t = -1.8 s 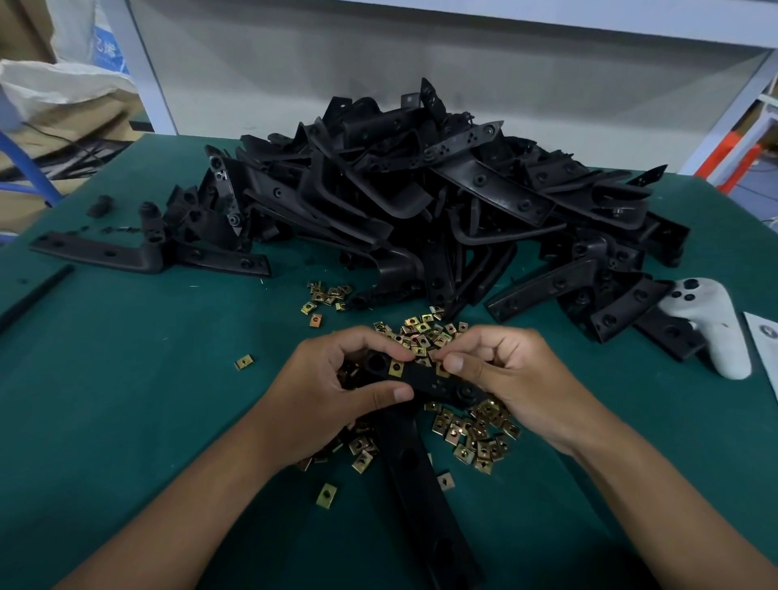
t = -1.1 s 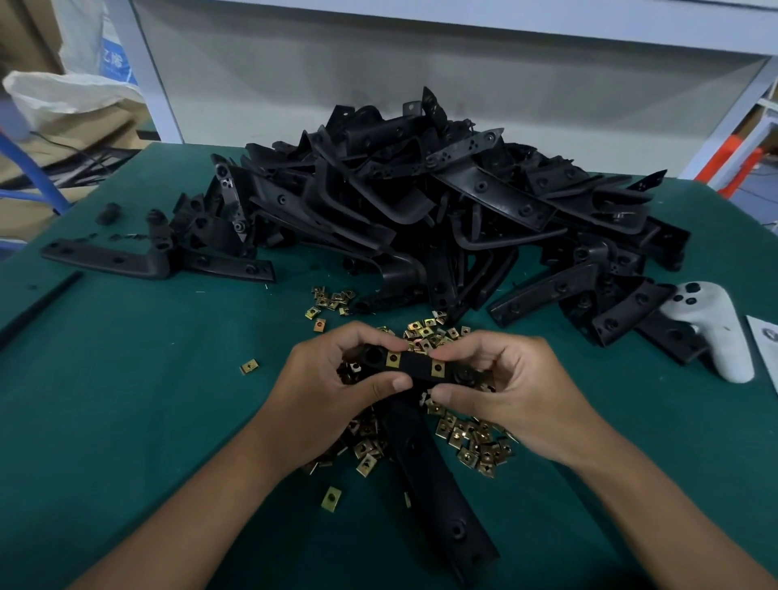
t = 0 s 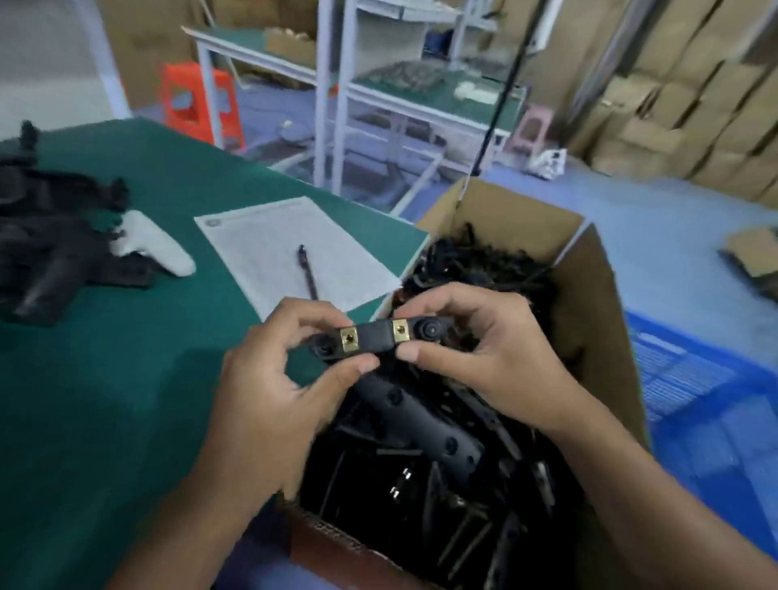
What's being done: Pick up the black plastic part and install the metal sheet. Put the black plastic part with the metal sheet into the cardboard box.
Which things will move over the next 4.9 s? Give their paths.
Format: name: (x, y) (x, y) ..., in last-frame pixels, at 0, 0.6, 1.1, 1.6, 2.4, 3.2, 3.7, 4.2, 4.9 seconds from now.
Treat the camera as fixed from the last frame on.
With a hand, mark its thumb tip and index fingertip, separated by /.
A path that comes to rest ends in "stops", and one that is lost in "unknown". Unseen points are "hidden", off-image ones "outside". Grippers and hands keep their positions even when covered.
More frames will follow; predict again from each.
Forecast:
left hand: (368, 362)/(347, 326) (204, 397)/(199, 394) unknown

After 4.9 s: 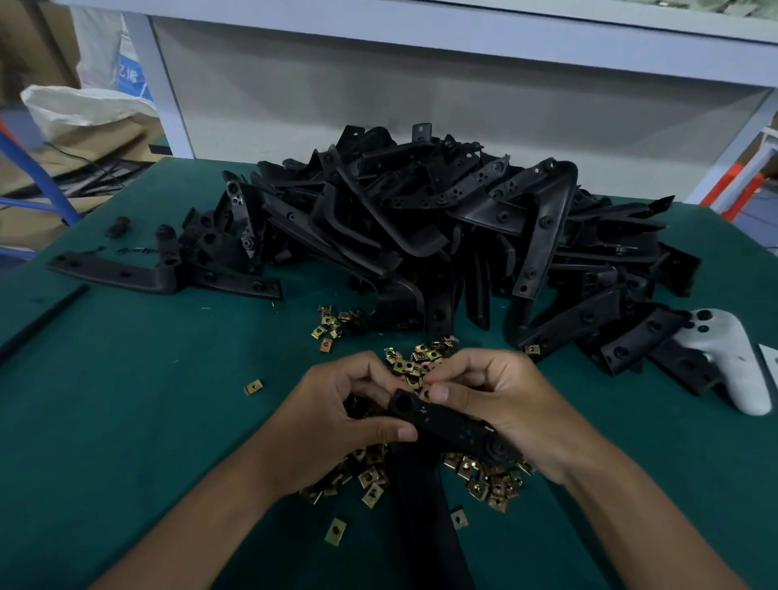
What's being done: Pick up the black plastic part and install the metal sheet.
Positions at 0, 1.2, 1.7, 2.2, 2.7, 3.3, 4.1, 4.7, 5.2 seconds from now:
black plastic bracket: (419, 477) (412, 466) (403, 463) (402, 464) (401, 462) (401, 457) (401, 451) stops
small brass metal clip: (425, 392) (413, 387) (406, 384) (400, 386) (398, 384) (396, 380) (390, 370) stops
left hand: (421, 426)/(405, 395) (408, 402)/(417, 360) (414, 405)/(412, 365) (410, 409)/(409, 371) (411, 407)/(408, 367) (408, 399)/(406, 363) (401, 389)/(399, 358) stops
right hand: (432, 390)/(422, 383) (457, 366)/(430, 357) (454, 372)/(438, 340) (454, 363)/(436, 353) (446, 378)/(435, 369) (447, 378)/(438, 375) (427, 385)/(431, 372) outside outside

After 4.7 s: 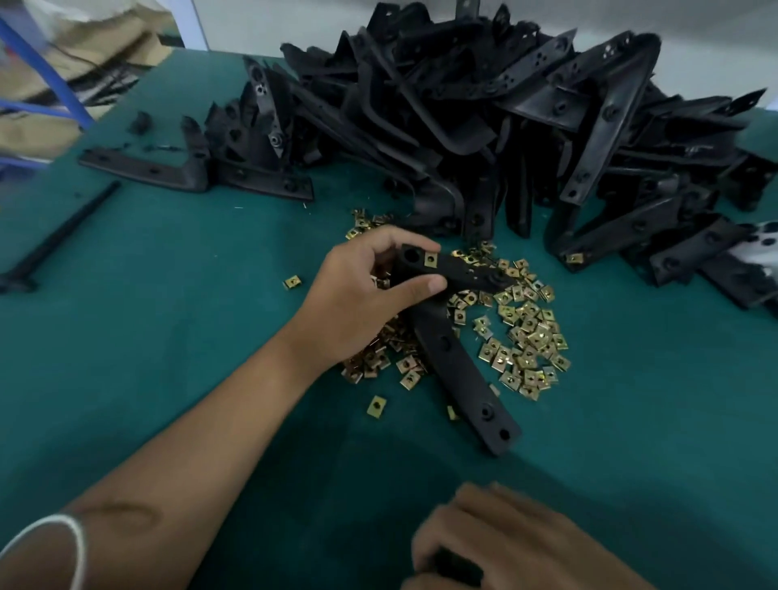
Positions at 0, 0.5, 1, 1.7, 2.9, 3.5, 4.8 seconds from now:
black plastic bracket: (440, 338) (438, 335) (443, 336) (455, 350) (454, 353) (455, 351) (445, 333)
small brass metal clip: (430, 259) (432, 261) (432, 262) (445, 274) (446, 275) (447, 273) (433, 258)
small brass metal clip: hidden hidden (515, 235) (488, 269) (490, 274) (490, 273) (485, 268)
left hand: (441, 278)/(437, 250) (444, 279)/(440, 250) (444, 280)/(438, 250) (454, 299)/(459, 262) (455, 301)/(461, 262) (461, 292)/(462, 255) (441, 280)/(441, 246)
right hand: (388, 573)/outside (406, 538)/(401, 507) (521, 229)/(507, 221) (501, 269)/(479, 265) (501, 272)/(474, 257) (502, 272)/(476, 258) (496, 266)/(484, 259)

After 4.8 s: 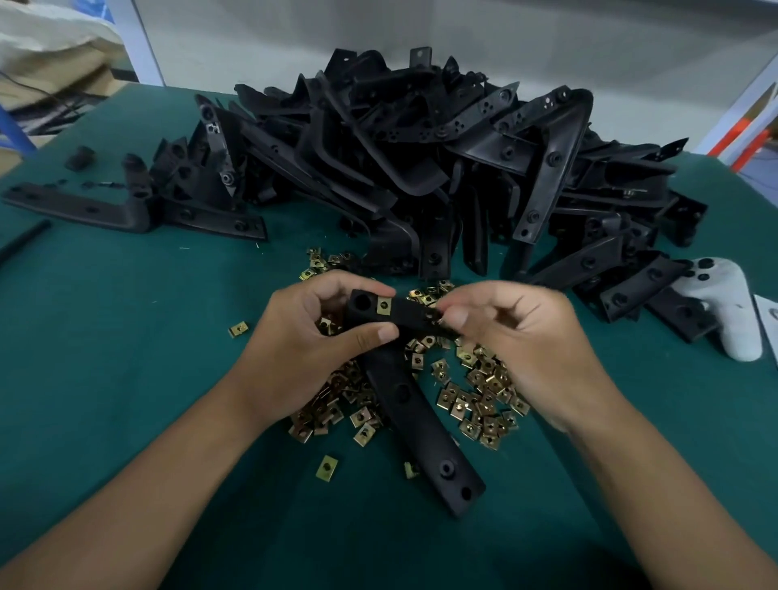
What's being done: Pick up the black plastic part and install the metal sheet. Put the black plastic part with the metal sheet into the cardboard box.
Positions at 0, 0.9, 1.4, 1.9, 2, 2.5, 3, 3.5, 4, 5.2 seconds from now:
black plastic bracket: (399, 384) (402, 409) (399, 406) (399, 391) (415, 394) outside outside hidden hidden hidden
small brass metal clip: (384, 305) (398, 325) (397, 321) (387, 306) (389, 308) outside outside hidden hidden hidden
small brass metal clip: (436, 316) (442, 317) (444, 332) (433, 319) (440, 315) outside outside hidden hidden hidden
left hand: (393, 329)/(392, 292) (402, 351)/(411, 312) (409, 340)/(411, 304) (395, 328)/(393, 297) (397, 335)/(396, 304) outside outside outside (329, 240)/(368, 275) (272, 197)/(279, 199)
right hand: (447, 314)/(435, 306) (445, 320)/(444, 325) (449, 317)/(439, 330) (426, 356)/(430, 314) (437, 341)/(440, 308) outside outside outside (555, 296)/(561, 336) (379, 239)/(356, 232)

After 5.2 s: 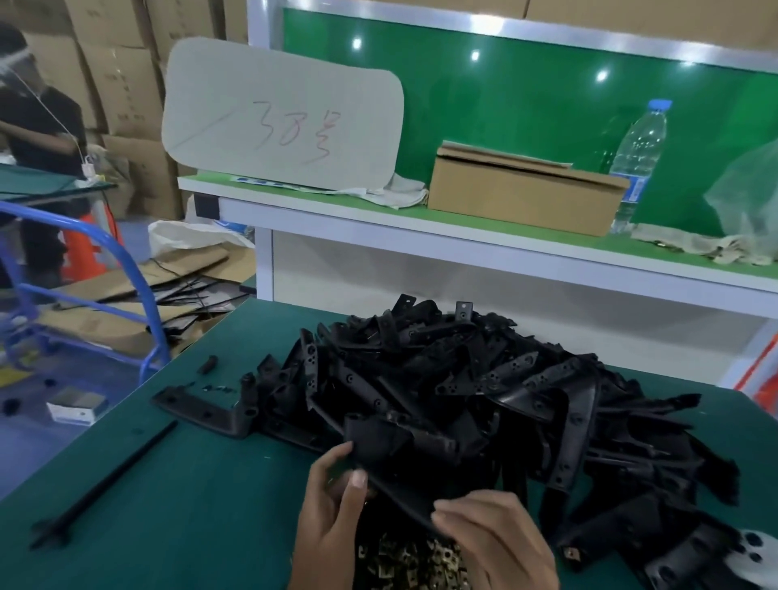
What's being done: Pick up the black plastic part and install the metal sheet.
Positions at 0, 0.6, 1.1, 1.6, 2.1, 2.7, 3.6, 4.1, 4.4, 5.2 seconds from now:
black plastic bracket: (395, 477) (350, 501) (259, 475) outside outside outside outside outside outside outside
small brass metal clip: hidden hidden hidden (496, 553) (499, 552) (498, 565) outside (467, 589) (445, 565) (444, 567)
small brass metal clip: hidden hidden hidden hidden hidden hidden hidden hidden (492, 566) outside
left hand: (358, 455)/(357, 443) (312, 461)/(296, 474) (212, 445)/(185, 434) outside/(431, 586) outside/(430, 551) outside outside outside/(472, 573) (449, 583)/(451, 565) outside/(453, 575)
right hand: (440, 521)/(422, 509) (430, 568)/(425, 569) outside/(438, 588) (504, 556)/(489, 552) (504, 559)/(488, 541) (501, 563)/(485, 558) outside (511, 582)/(495, 565) (499, 583)/(490, 565) outside/(475, 567)

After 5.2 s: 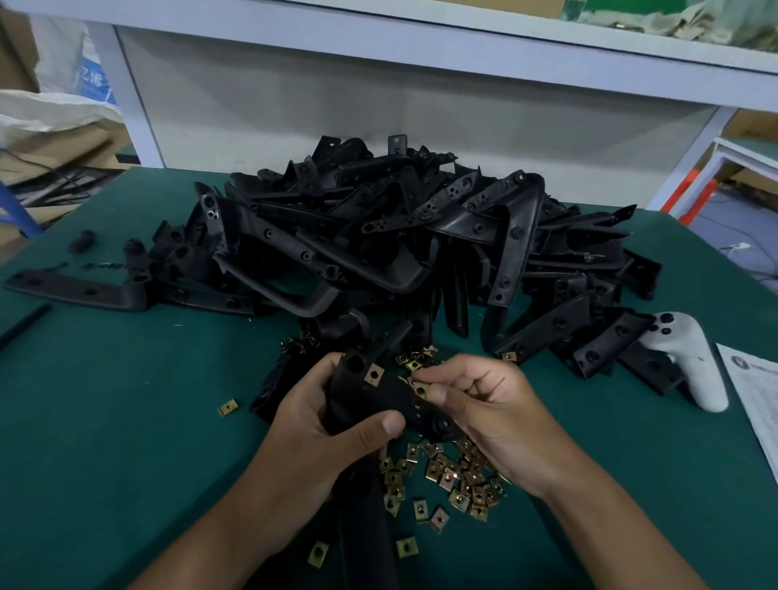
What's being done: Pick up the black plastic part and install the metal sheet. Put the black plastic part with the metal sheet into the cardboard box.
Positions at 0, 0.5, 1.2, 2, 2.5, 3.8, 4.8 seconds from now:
black plastic bracket: (362, 468) (358, 467) (360, 463) (516, 522) outside hidden hidden
black plastic bracket: (384, 344) (384, 344) (384, 344) hidden hidden (326, 380) (320, 439)
small brass metal clip: (373, 375) (369, 372) (357, 362) (449, 418) outside hidden hidden
small brass metal clip: (421, 389) (419, 384) (405, 380) (512, 420) outside hidden hidden
left hand: (407, 417)/(386, 382) (404, 413)/(386, 376) (386, 400)/(374, 369) (475, 444)/(461, 410) outside (298, 411)/(280, 380) (234, 405)/(208, 375)
right hand: (430, 383)/(410, 373) (432, 373)/(411, 363) (428, 383)/(398, 357) (524, 439)/(520, 407) outside (427, 466)/(428, 446) (431, 448)/(428, 439)

